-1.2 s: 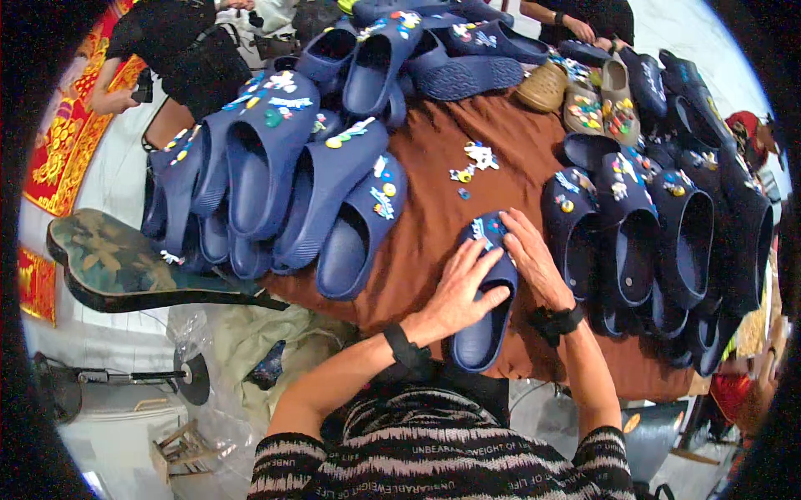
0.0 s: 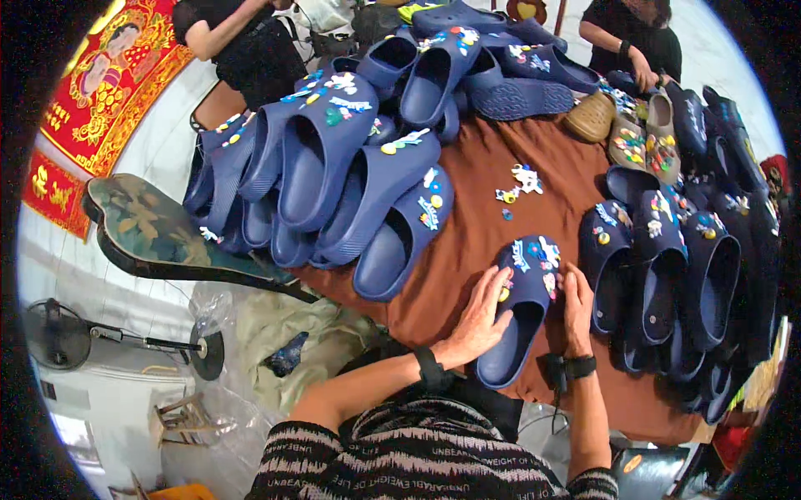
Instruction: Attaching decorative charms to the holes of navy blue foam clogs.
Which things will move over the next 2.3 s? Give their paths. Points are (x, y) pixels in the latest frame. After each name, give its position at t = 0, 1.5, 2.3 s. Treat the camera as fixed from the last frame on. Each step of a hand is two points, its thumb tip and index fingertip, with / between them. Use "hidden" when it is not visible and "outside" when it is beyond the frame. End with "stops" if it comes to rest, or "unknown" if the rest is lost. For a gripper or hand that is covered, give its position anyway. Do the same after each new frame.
navy blue clog with charms: (519, 310) (414, 135) (387, 15)
left hand: (506, 313)/(507, 268) (371, 128)/(371, 87) outside
right hand: (570, 273)/(565, 264) (671, 469)/(542, 473) (515, 287)/(514, 290)

